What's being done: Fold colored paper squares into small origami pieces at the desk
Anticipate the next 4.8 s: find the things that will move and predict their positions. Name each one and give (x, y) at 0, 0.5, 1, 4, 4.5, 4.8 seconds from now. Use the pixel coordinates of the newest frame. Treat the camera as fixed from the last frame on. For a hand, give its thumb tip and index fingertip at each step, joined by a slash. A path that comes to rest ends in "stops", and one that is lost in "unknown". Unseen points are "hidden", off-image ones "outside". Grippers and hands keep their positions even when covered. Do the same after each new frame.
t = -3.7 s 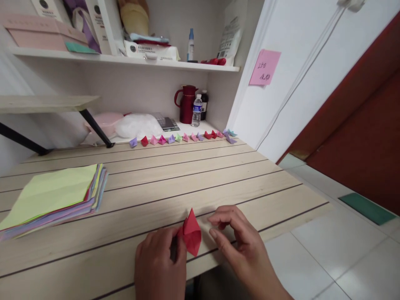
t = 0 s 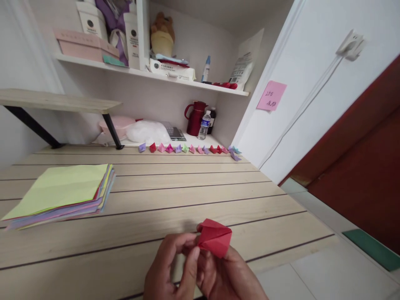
red folded origami paper: hidden (215, 240) (215, 237) (206, 270) (204, 274) (206, 276)

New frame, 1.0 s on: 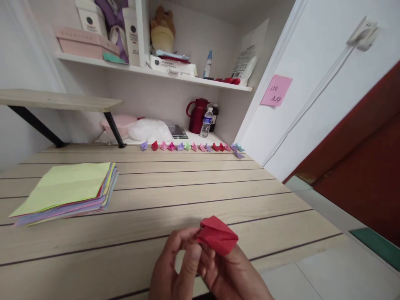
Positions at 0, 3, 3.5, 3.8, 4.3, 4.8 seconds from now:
red folded origami paper: (217, 236) (209, 268) (207, 272) (208, 274) (208, 275) (204, 268)
right hand: (206, 237)/(213, 253) (217, 264)/(206, 251) (219, 286)/(206, 268) outside/(206, 265) outside/(204, 257) outside/(205, 255)

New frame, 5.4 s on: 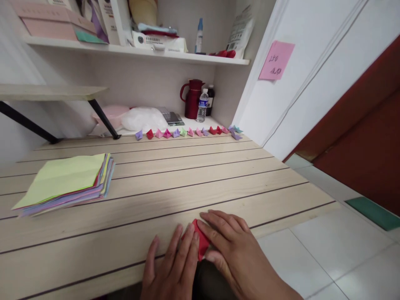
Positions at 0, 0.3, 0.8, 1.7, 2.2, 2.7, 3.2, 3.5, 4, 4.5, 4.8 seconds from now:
left hand: (182, 260)/(199, 237) (177, 267)/(198, 240) (179, 273)/(201, 245) (181, 265)/(195, 243) (185, 254)/(194, 241) (182, 238)/(185, 241) (186, 235)/(181, 236) (187, 234)/(183, 235) (188, 243)/(188, 236) (181, 255)/(192, 240) (179, 261)/(191, 243)
right hand: (204, 248)/(196, 224) (201, 231)/(198, 228) (200, 243)/(196, 226) (217, 259)/(204, 241) (204, 254)/(204, 244) (209, 237)/(206, 242) (209, 234)/(207, 237) (209, 234)/(203, 222) (211, 240)/(204, 228) (205, 244)/(205, 227) (207, 242)/(203, 227)

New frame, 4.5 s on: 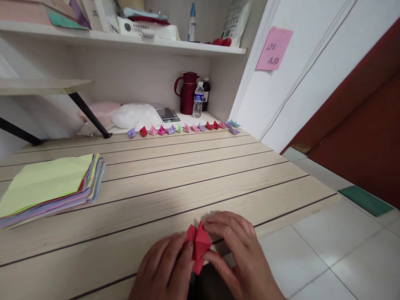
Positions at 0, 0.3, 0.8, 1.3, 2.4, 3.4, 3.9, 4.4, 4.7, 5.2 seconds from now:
red folded origami paper: (199, 246) (199, 247) (196, 253) (194, 256) (196, 254) (196, 253) (195, 254) (195, 255) (196, 255) (196, 259)
left hand: (179, 263)/(191, 246) (177, 269)/(190, 249) (177, 271)/(191, 249) (176, 258)/(196, 241) (188, 244)/(187, 237) (184, 253)/(188, 234) unknown
right hand: (206, 249)/(204, 231) (207, 247)/(203, 232) (209, 246)/(200, 250) (208, 246)/(198, 248) (203, 236)/(204, 238) (203, 245)/(196, 234) (202, 240)/(196, 237) (203, 234)/(198, 238) (203, 238)/(199, 229) (202, 240)/(196, 235)

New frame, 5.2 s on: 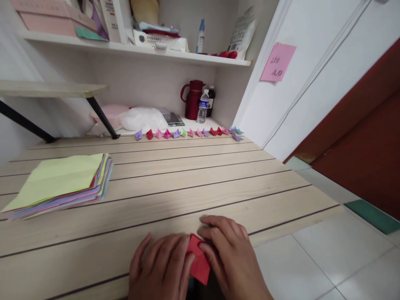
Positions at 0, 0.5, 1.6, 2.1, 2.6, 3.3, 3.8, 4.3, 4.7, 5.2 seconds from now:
red folded origami paper: (199, 259) (200, 260) (195, 255) (207, 247) (213, 251) (198, 254) (200, 259) (197, 247) (196, 247) (193, 247)
left hand: (185, 257)/(190, 238) (182, 257)/(196, 238) (166, 281)/(188, 253) unknown
right hand: (206, 241)/(199, 236) (205, 239)/(196, 238) (205, 267)/(192, 250) (203, 245)/(202, 245) (209, 267)/(199, 249) (215, 260)/(202, 243) (217, 262)/(205, 252) (210, 250)/(209, 254) (204, 238)/(207, 244) (202, 239)/(197, 234)

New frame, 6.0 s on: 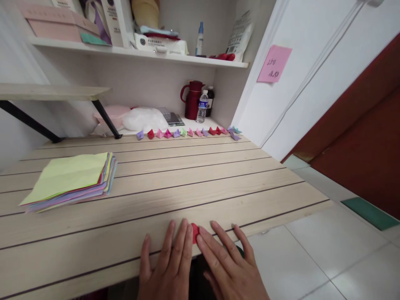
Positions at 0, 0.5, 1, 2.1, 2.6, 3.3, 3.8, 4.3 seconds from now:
red folded origami paper: (195, 232) (195, 240) (201, 189) (164, 153) (176, 162) (182, 162) stops
left hand: (175, 264)/(194, 234) (177, 267)/(190, 239) (165, 193)/(168, 186) (165, 152)/(163, 158) (175, 158)/(171, 164) (181, 158)/(182, 166) stops
right hand: (213, 262)/(196, 242) (210, 256)/(196, 244) (202, 194)/(207, 198) (175, 170)/(182, 182) unknown

